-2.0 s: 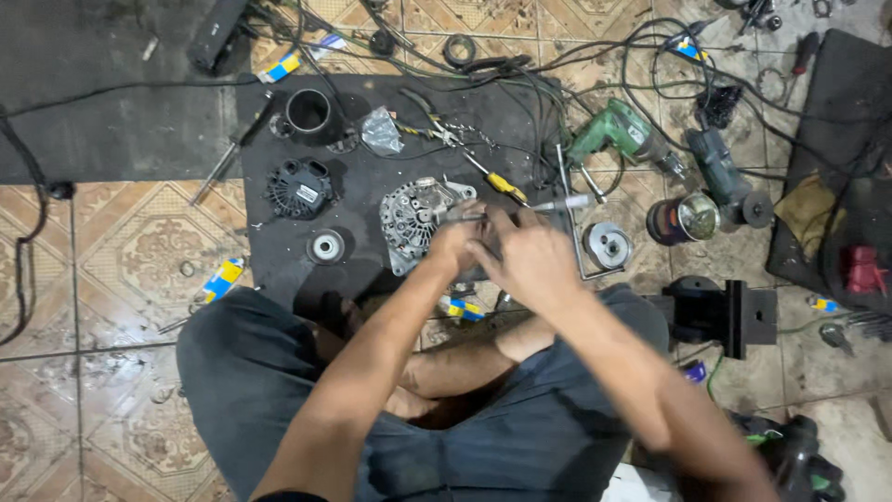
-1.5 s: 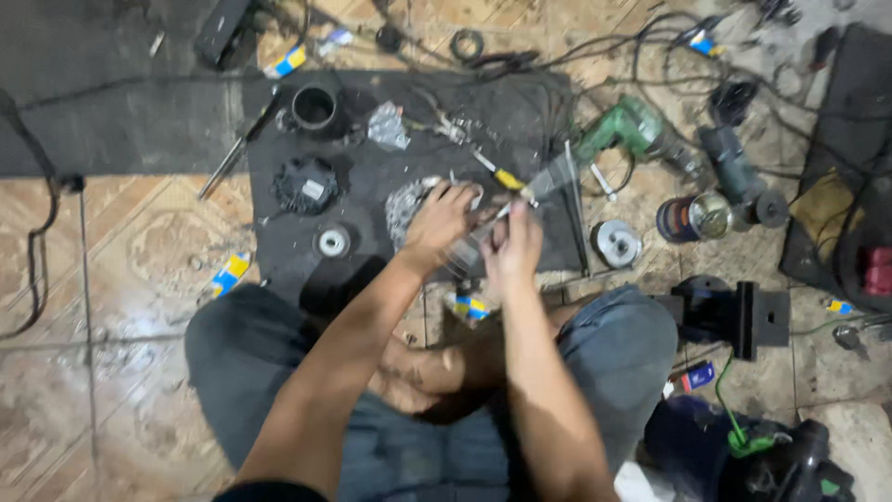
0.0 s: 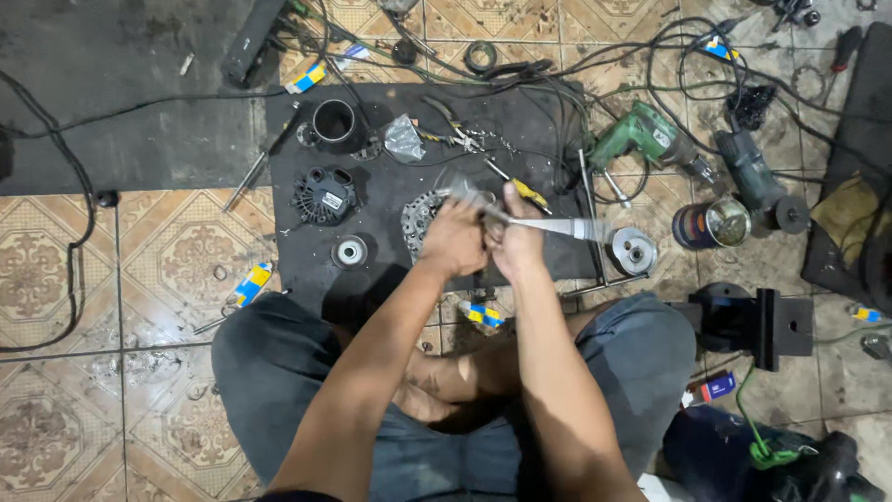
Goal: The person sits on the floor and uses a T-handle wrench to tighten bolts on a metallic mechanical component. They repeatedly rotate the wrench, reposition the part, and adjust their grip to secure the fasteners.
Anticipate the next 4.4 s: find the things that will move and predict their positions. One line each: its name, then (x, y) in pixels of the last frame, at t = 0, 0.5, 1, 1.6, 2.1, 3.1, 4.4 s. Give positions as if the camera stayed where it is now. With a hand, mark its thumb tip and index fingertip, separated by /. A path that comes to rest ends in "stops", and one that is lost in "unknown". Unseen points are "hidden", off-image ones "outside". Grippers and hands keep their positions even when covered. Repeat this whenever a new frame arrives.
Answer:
chrome T-handle socket wrench: (510, 220) (505, 235) (512, 208) (519, 220) (516, 215) (515, 221) (592, 225)
left hand: (498, 242)/(484, 235) (490, 249)/(491, 221) (500, 242)/(498, 215) (494, 247)/(485, 232) (500, 251)/(491, 225) (496, 234)/(488, 226) (381, 201)/(361, 165)
right hand: (509, 182)/(498, 209) (501, 194)/(491, 215) (497, 224)/(514, 203) (516, 198)/(504, 190) (531, 208)/(499, 211) (519, 218)/(525, 206) (596, 201)/(586, 214)

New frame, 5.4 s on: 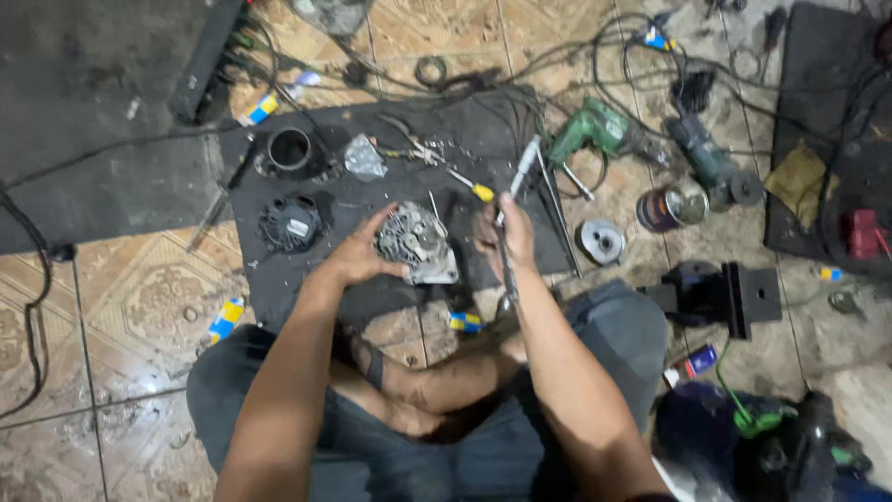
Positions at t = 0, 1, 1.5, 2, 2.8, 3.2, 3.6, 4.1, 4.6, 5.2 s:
chrome T-handle socket wrench: (502, 223) (474, 221) (458, 231) (495, 237) (490, 257) (483, 258) (480, 267) (472, 261) (476, 269) (475, 258)
left hand: (410, 274)/(396, 206) (471, 270)/(388, 254) (468, 284)/(429, 222) (485, 240)/(481, 233) (488, 248)/(483, 254) (480, 254)/(480, 257) (481, 246)/(475, 256) (494, 267)/(487, 254) (470, 253)/(480, 262) (491, 265)/(482, 265)
right hand: (506, 195)/(489, 219) (454, 227)/(460, 229) (442, 271)/(441, 247) (500, 255)/(523, 259) (485, 294)/(502, 291) (486, 262)/(502, 255) (474, 320)/(497, 312) (459, 326)/(472, 313) (466, 295)/(476, 287) (467, 304)/(480, 298)

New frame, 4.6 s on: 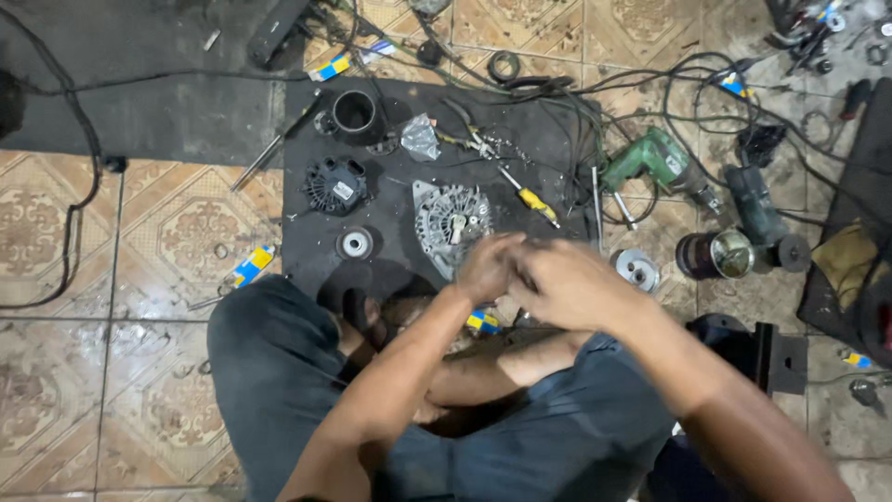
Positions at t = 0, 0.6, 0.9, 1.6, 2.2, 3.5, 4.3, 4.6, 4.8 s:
chrome T-handle socket wrench: (521, 262) (519, 252) (527, 265) (552, 240) (584, 234) (521, 190) (527, 211) stops
left hand: (515, 246)/(523, 258) (529, 264)/(520, 262) (520, 261)/(512, 262) (485, 251)/(471, 242) (496, 245)/(493, 238) (450, 266)/(438, 184) (439, 264)/(444, 183) (435, 272)/(458, 184) (489, 265)/(495, 204)
right hand: (511, 284)/(520, 279) (509, 294)/(521, 292) (511, 289)/(523, 291) (545, 250)/(548, 238) (570, 235)/(580, 231) (476, 209)/(492, 207) (552, 178)/(515, 196) (511, 179)/(514, 195) (518, 178)/(548, 178)

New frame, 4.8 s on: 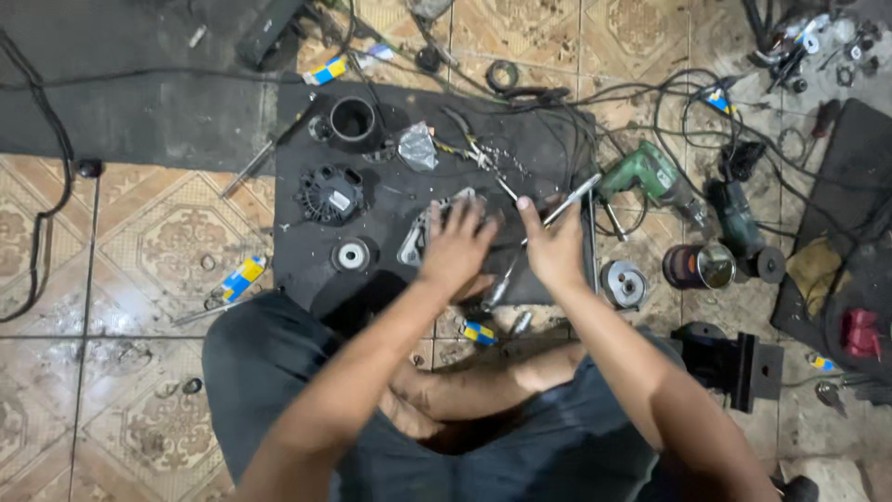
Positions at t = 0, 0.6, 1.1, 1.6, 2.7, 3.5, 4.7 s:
chrome T-handle socket wrench: (532, 234) (524, 234) (527, 240) (513, 247) (517, 250) (537, 238) (533, 242)
left hand: (488, 284)/(495, 224) (493, 253)/(496, 246) (498, 257)/(496, 251) (506, 254)/(497, 251) (492, 257)/(489, 253) (507, 253)/(502, 242) (508, 258)/(502, 258)
right hand: (522, 200)/(549, 200) (505, 241)/(527, 235) (523, 235)/(542, 279) (521, 240)/(534, 228) (488, 266)/(516, 274) (528, 230)/(539, 215) (548, 263)/(564, 262)

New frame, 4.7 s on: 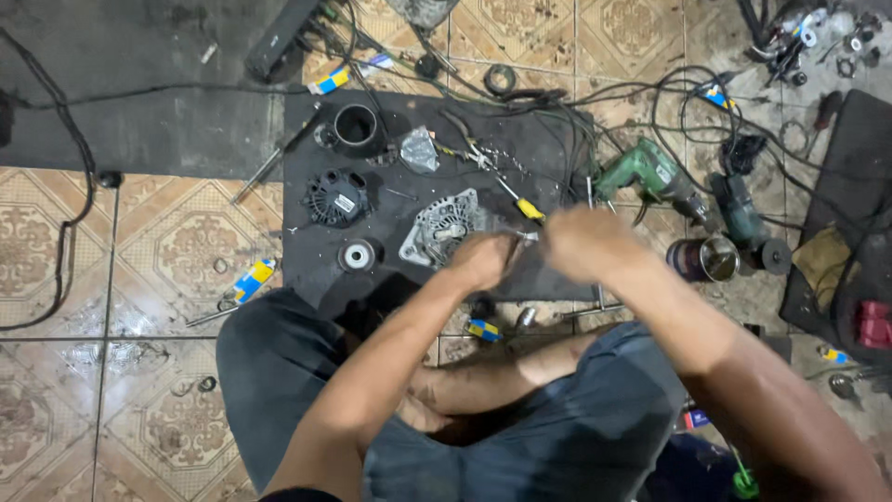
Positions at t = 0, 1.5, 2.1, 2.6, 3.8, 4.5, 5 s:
chrome T-handle socket wrench: (538, 237) (542, 241) (533, 225) (536, 233) (523, 224) (512, 218) (515, 227)
left hand: (514, 254)/(509, 255) (523, 257)/(510, 264) (519, 254)/(515, 249) (528, 251)/(524, 253) (525, 235)/(516, 240) (502, 235)/(495, 242) (499, 253)/(505, 224)
right hand: (551, 255)/(568, 254) (554, 270)/(568, 272) (525, 268)/(549, 276) (552, 232)/(564, 237) (527, 209)/(525, 175) (518, 185)/(504, 179) (525, 206)/(518, 191)

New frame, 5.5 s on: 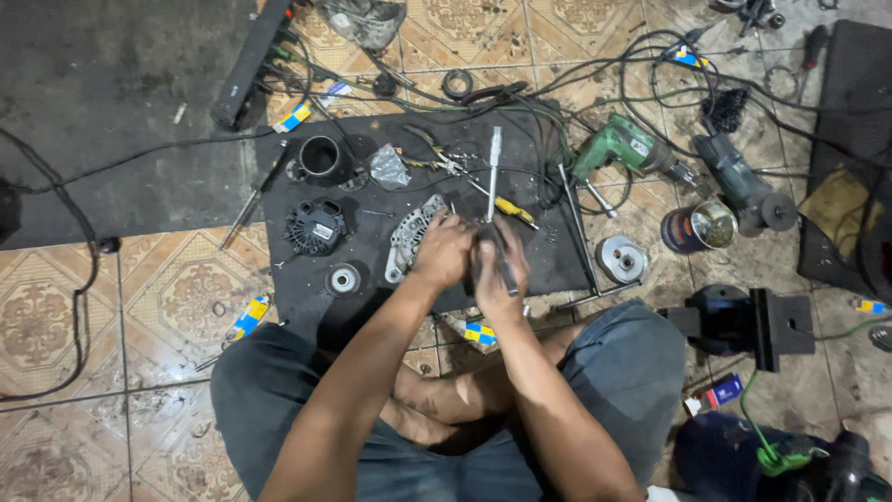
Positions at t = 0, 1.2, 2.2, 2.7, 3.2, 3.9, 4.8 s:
chrome T-handle socket wrench: (491, 220) (498, 216) (484, 217) (496, 211) (489, 209) (498, 237) (490, 216)
right hand: (488, 243)/(497, 220) (497, 220)/(502, 206) (505, 220)/(490, 209) (508, 209)/(482, 206) (503, 209)/(488, 204) (483, 196)/(474, 232) (501, 212)/(487, 204)

